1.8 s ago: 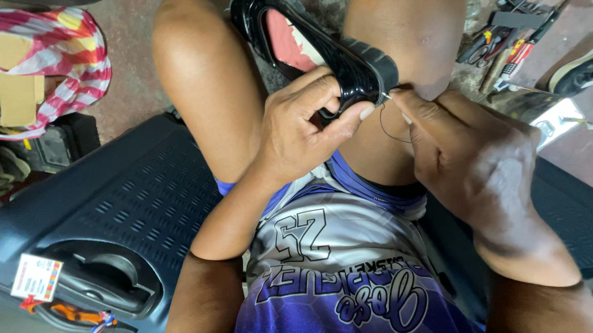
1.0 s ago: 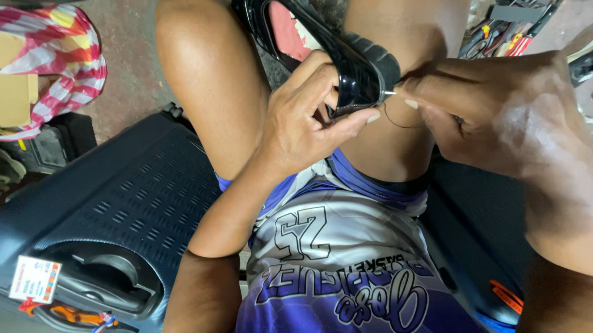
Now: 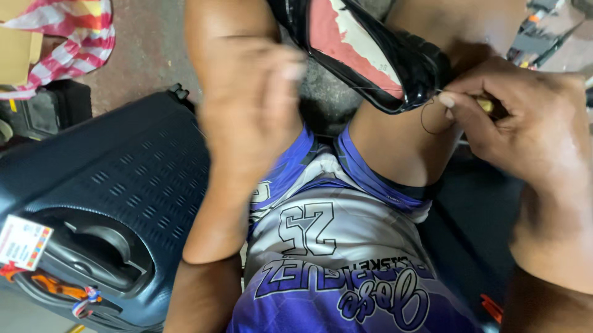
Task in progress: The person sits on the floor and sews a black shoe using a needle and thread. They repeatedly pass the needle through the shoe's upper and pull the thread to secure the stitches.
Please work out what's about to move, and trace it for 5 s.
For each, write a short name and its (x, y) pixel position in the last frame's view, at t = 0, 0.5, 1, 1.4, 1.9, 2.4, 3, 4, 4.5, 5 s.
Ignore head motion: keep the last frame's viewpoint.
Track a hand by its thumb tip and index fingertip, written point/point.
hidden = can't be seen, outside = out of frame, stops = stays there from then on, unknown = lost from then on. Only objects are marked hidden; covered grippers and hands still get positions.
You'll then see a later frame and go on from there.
glossy black shoe: (366, 46) (370, 47) (355, 53) (354, 52) (352, 53) (352, 58) (351, 63) (339, 44) (331, 41) (333, 55)
sewing awl with yellowish handle: (477, 104) (470, 104) (411, 98) (400, 95) (395, 91) (390, 89) (452, 91) (443, 111) (432, 96) hidden
black thread: (371, 90) (416, 113) (396, 104) (392, 99) (385, 97) (398, 92) (413, 86) (368, 98) (348, 100) (373, 51)
left hand: (293, 75)/(291, 68) (331, 72)/(339, 86) (352, 91)/(346, 98) (351, 89)/(358, 88) (355, 90)/(367, 77) (358, 89)/(362, 90) (348, 84)/(362, 75) (329, 101)/(333, 74) (361, 113)/(347, 48) (360, 118)/(325, 33)
right hand: (451, 94)/(457, 92) (442, 99)/(447, 95) (421, 100)/(426, 100) (410, 91)/(412, 96) (408, 90)/(410, 94) (411, 99)/(412, 95) (423, 103)/(469, 93) (412, 132)/(415, 134) (369, 109)/(384, 95) (418, 80)/(423, 57)

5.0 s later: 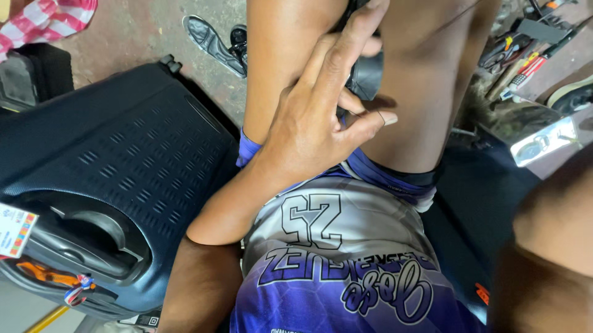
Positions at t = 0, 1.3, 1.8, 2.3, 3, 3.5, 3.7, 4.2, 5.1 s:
glossy black shoe: (361, 46) (400, 41) (398, 38) (416, 41) (401, 36) (398, 43) (403, 47) (407, 55) (387, 56)
sewing awl with yellowish handle: hidden (467, 118) (478, 116) (481, 116) (475, 110) (459, 115) (461, 119) (494, 137) (463, 137)
black thread: (417, 48) (494, 34) (491, 34) (503, 34) (285, 55) (267, 43) (276, 41) (303, 37) (294, 27)
left hand: (381, 118)/(359, 21) (401, 90)/(411, 72) (394, 71)/(377, 69) (414, 83)/(411, 77) (280, 30)/(255, 12) (386, 88)/(402, 66) (392, 100)/(407, 86) (390, 103)/(399, 94) (381, 101)/(392, 75)
right hand: (448, 80)/(458, 55) (415, 109)/(449, 71) (426, 103)/(464, 64) (428, 104)/(464, 63) (422, 101)/(460, 65) (411, 105)/(444, 74) (409, 108)/(444, 74) (425, 148)/(502, 60) (455, 123)/(453, 127)

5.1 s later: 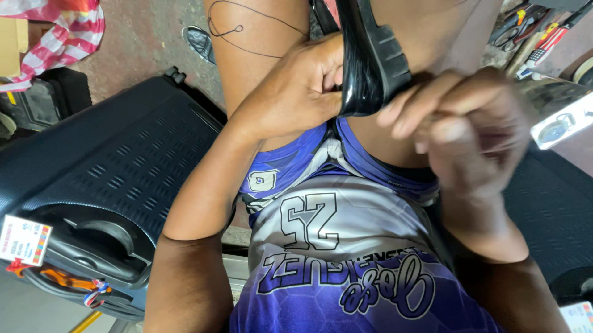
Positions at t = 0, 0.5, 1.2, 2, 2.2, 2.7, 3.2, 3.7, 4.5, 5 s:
glossy black shoe: (363, 51) (357, 45) (356, 48) (342, 42) (345, 39) (360, 49) (360, 48) (361, 49) (355, 50) (353, 52)
sewing awl with yellowish handle: (444, 129) (425, 131) (410, 115) (394, 97) (396, 93) (402, 101) (441, 102) (464, 104) (411, 99) (400, 101)
black thread: (248, 35) (252, 35) (252, 38) (213, 48) (213, 48) (213, 48) (213, 48) (191, 44) (434, 58) (431, 55)
left hand: (361, 97)/(370, 70) (359, 106)/(360, 87) (360, 90)/(355, 82) (360, 87)/(361, 70) (360, 86)/(364, 69) (368, 87)/(374, 72) (359, 88)/(367, 78) (282, 86)/(279, 67) (338, 89)/(347, 83) (355, 102)/(368, 92)
right hand: (427, 117)/(430, 120) (387, 107)/(402, 123) (439, 114)/(431, 99) (430, 127)/(403, 93) (431, 122)/(409, 97) (428, 111)/(416, 96) (421, 101)/(426, 94) (428, 95)/(431, 88) (419, 102)/(422, 94) (424, 93)/(421, 106)

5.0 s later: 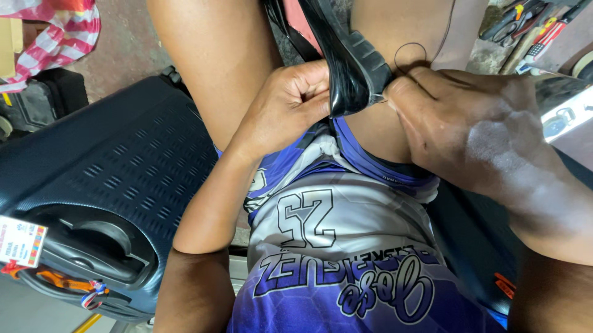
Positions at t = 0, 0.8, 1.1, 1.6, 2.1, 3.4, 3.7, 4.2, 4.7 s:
glossy black shoe: (339, 48) (329, 53) (333, 56) (339, 52) (332, 56) (303, 55) (296, 46) (299, 62) (301, 52)
sewing awl with yellowish handle: (384, 96) (375, 96) (372, 95) (388, 89) hidden (369, 104) (407, 132) (361, 131) (318, 131)
black thread: (417, 48) (400, 47) (396, 49) (399, 48) (392, 61) (375, 34) (335, 117) (344, 56) (364, 46)
left hand: (343, 99)/(357, 88) (332, 99)/(342, 95) (342, 97)/(351, 95) (332, 96)/(343, 91) (335, 94)/(353, 79) (298, 97)/(295, 81) (301, 115)/(306, 65) (330, 134)/(289, 45) (310, 125)/(297, 64)
right hand: (408, 87)/(405, 100) (396, 106)/(387, 103) (366, 110)/(401, 100) (366, 113)/(419, 91) (380, 96)/(430, 84) (325, 130)/(346, 87) (358, 139)/(370, 127) (350, 110)/(351, 93) (339, 111)/(328, 90)

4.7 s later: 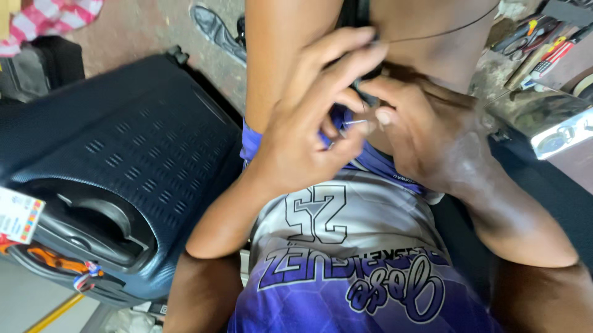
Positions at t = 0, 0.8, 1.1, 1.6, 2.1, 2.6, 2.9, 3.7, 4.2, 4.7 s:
glossy black shoe: (359, 37) (395, 16) (407, 28) (400, 26) (392, 29) (389, 26) (403, 35) (394, 36) (415, 41) (410, 34)
sewing awl with yellowish handle: (361, 121) (469, 96) (470, 104) (465, 103) (464, 100) (453, 105) (460, 116) (507, 123) (497, 115) (448, 56)
black thread: (431, 36) (497, 38) (512, 37) (504, 34) (313, 38) (270, 24) (270, 21) (269, 14) (264, 15) (281, 1)
left hand: (351, 115)/(356, 48) (415, 87)/(431, 64) (413, 88)/(419, 60) (408, 82)/(349, 83) (281, 10)/outside (397, 88)/(411, 54) (399, 98)/(405, 75) (384, 84)/(343, 86) (393, 96)/(384, 70) (389, 95)/(377, 72)
right hand: (386, 102)/(379, 79) (407, 95)/(450, 51) (411, 90)/(451, 56) (403, 92)/(446, 55) (407, 89)/(448, 55) (398, 95)/(436, 59) (405, 129)/(464, 46) (449, 118)/(460, 108) (456, 113)/(467, 99) (466, 61)/(478, 26)

